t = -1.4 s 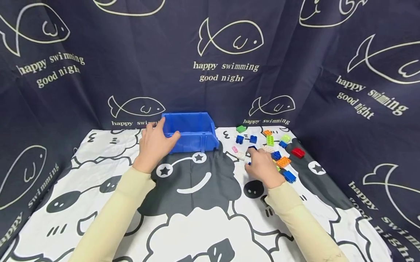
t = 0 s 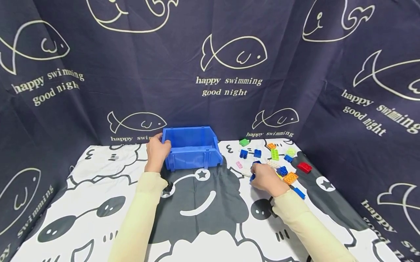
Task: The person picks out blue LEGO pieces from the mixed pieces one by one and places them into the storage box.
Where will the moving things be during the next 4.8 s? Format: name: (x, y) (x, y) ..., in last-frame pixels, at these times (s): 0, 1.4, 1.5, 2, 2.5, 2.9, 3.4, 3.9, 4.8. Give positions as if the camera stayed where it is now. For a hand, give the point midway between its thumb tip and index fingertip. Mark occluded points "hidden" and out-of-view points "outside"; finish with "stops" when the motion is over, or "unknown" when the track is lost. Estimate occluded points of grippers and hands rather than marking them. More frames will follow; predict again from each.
blue LEGO brick: (253, 178) (223, 133) (218, 132) (209, 129) (208, 131) (204, 134) (202, 135) (200, 136) hidden
right hand: (258, 179) (226, 132) (222, 131) (212, 128) (211, 129) (206, 132) (202, 133) (200, 134) (204, 132)

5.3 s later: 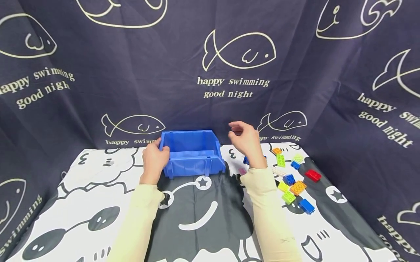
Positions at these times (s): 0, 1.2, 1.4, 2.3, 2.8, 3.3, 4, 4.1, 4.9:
right hand: (234, 129) (251, 149) (251, 151) (250, 159) (250, 159) unknown

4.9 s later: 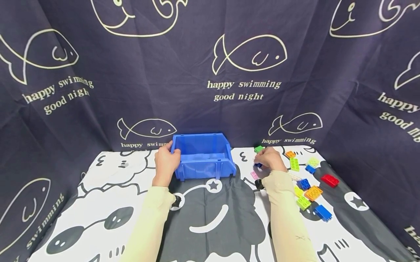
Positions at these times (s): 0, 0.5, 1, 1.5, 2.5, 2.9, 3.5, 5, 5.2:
blue LEGO brick: (258, 164) (259, 158) (259, 149) (258, 142) (250, 133) (245, 130) (239, 128) (219, 141) (217, 142)
right hand: (261, 162) (262, 155) (261, 148) (260, 142) (254, 133) (248, 129) (241, 127) (219, 140) (218, 141)

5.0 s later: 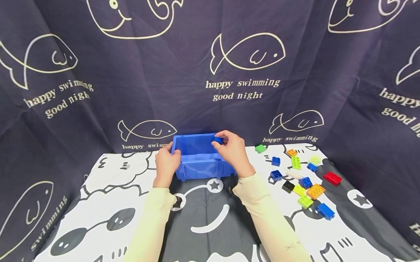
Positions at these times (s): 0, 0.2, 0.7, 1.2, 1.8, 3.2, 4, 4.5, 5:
blue LEGO brick: (219, 140) (217, 142) (215, 143) (214, 149) (212, 157) stops
right hand: (218, 140) (217, 141) (215, 143) (214, 144) (218, 141) (251, 135) (269, 148) (277, 156) (278, 169)

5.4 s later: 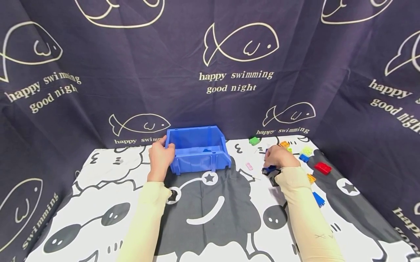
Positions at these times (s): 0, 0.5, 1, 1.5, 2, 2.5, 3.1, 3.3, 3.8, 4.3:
dark blue LEGO brick: (270, 168) (269, 169) (269, 162) (263, 141) (249, 133) (234, 128) (219, 129) (214, 129) (205, 134) (199, 139)
right hand: (271, 165) (272, 167) (275, 159) (266, 143) (251, 134) (236, 128) (220, 129) (215, 130) (206, 136) (202, 140)

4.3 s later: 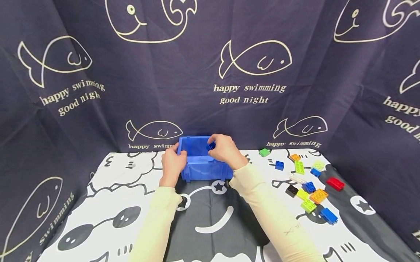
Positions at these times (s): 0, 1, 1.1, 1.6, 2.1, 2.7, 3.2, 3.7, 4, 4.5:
dark blue LEGO brick: (211, 147) (196, 160) stops
right hand: (214, 148) (213, 150) (213, 150) (215, 148) (218, 147) (232, 143) (248, 141) (262, 143) (272, 151) (280, 158)

